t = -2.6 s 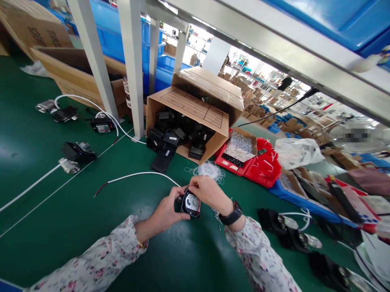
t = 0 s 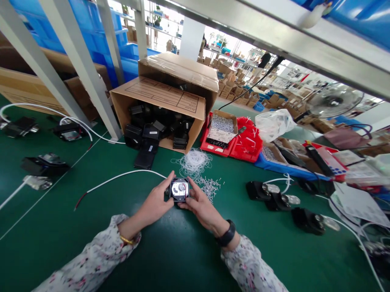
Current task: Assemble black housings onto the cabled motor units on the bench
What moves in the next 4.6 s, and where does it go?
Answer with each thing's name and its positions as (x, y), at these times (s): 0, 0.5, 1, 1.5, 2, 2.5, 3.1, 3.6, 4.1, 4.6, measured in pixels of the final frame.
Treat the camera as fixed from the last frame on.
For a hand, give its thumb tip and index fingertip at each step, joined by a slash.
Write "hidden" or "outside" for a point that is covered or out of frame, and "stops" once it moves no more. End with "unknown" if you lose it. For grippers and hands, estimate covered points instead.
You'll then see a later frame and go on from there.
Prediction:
black motor unit with white cable: (179, 190) (179, 190) (178, 191) (179, 189) (178, 189) (168, 192) (170, 189) (184, 202) (209, 200) (209, 200)
black plastic housing cover: hidden hidden hidden (220, 173) (229, 235) (178, 190) (174, 199) (179, 214) (205, 209) (205, 209)
left hand: (172, 197)/(175, 171) (175, 198)/(173, 171) (168, 190)/(172, 174) (177, 204)/(171, 170) (178, 204)/(175, 175) (179, 206)/(172, 174) (172, 194)/(176, 176) (183, 223)/(186, 200) (191, 195)/(202, 190) (205, 184)/(206, 186)
right hand: (185, 200)/(188, 178) (190, 190)/(187, 174) (169, 136)/(176, 132) (211, 175)/(214, 161) (228, 245)/(230, 216) (168, 211)/(169, 173) (172, 208)/(178, 191) (194, 227)/(186, 219) (219, 190)/(220, 187) (222, 192)/(223, 191)

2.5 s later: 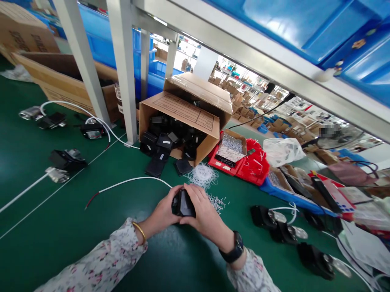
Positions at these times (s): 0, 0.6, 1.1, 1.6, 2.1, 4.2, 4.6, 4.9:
black motor unit with white cable: (177, 204) (181, 201) (192, 217) (215, 219) stops
black plastic housing cover: (186, 204) (182, 212) (184, 230) (209, 228) stops
left hand: (187, 220)/(183, 186) (184, 207)/(188, 188) (189, 239)/(194, 215) (198, 210)/(209, 207) (211, 200)/(212, 203) (212, 200)/(211, 205) (205, 203)/(204, 204) (199, 223)/(199, 225)
right hand: (177, 224)/(183, 185) (183, 221)/(188, 205) (201, 246)/(194, 236) (224, 209)/(225, 207) (228, 212)/(229, 211) (229, 213)/(230, 212) (247, 240)/(247, 243) (232, 240)/(231, 236)

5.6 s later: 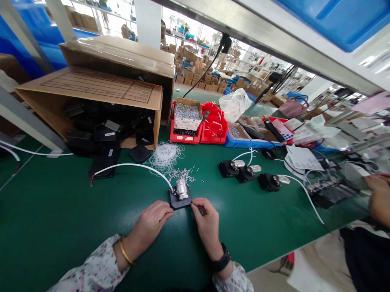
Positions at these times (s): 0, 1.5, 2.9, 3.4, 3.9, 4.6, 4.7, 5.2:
black motor unit with white cable: outside outside outside outside (96, 204) (125, 203) (127, 196) (135, 196)
left hand: (172, 213)/(173, 214) (171, 182)/(168, 165) (2, 247)/(1, 232) outside (92, 231)/(96, 190) (130, 212)/(115, 186) (130, 206)/(118, 184) (131, 209)/(127, 182)
right hand: (194, 204)/(192, 205) (190, 216)/(200, 193) unknown

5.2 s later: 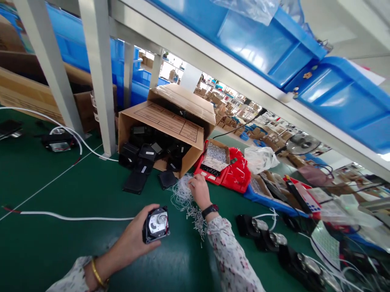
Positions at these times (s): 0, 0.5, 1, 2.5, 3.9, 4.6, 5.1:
black motor unit with white cable: (157, 225) (155, 224) (157, 222) (169, 226) stops
thin translucent gasket ring: (188, 182) (214, 181) (223, 254) (176, 228) (173, 219) (172, 221) (172, 223)
left hand: (155, 240)/(159, 207) (156, 238)/(156, 207) (161, 232)/(154, 202) (171, 252)/(173, 210) (168, 245)/(167, 204) (167, 245)/(165, 216) (168, 248)/(168, 219)
right hand: (191, 184)/(191, 183) (220, 170)/(221, 173) (247, 253)/(247, 250) (182, 222)/(185, 226) (170, 207)/(171, 210) (168, 207)/(170, 211) (173, 209)/(169, 212)

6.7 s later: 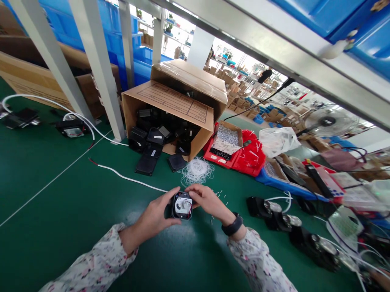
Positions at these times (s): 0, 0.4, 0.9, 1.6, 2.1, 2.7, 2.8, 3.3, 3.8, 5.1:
left hand: (178, 222)/(180, 189) (177, 220)/(180, 189) (177, 219)/(181, 190) (176, 220)/(180, 193) (174, 220)/(178, 195) (178, 199)/(178, 190) (182, 193)/(181, 195) (180, 196)/(183, 193) (175, 207)/(177, 183) (176, 213)/(175, 180)
right hand: (188, 193)/(184, 193) (192, 201)/(187, 190) (194, 200)/(187, 191) (182, 190)/(180, 193) (192, 195)/(185, 194) (190, 195)/(185, 195) (190, 194)/(186, 198) (192, 199)/(187, 194) (190, 211)/(190, 189) (191, 207)/(191, 187)

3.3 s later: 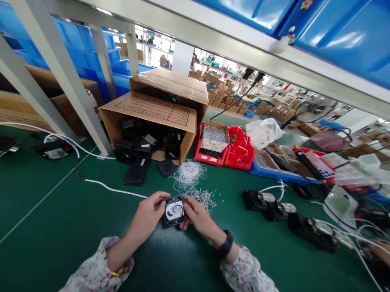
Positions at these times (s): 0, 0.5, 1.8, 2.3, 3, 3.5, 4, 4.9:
left hand: (168, 202)/(172, 198) (164, 213)/(166, 189) (167, 220)/(164, 187) (167, 220)/(164, 187) (167, 220)/(165, 188) (168, 220)/(166, 188) (168, 220)/(166, 188) (166, 231)/(170, 208)
right hand: (182, 203)/(178, 199) (181, 215)/(180, 193) (181, 211)/(181, 191) (181, 220)/(182, 192) (181, 218)/(183, 193) (180, 221)/(183, 193) (178, 225)/(183, 193) (179, 202)/(178, 203)

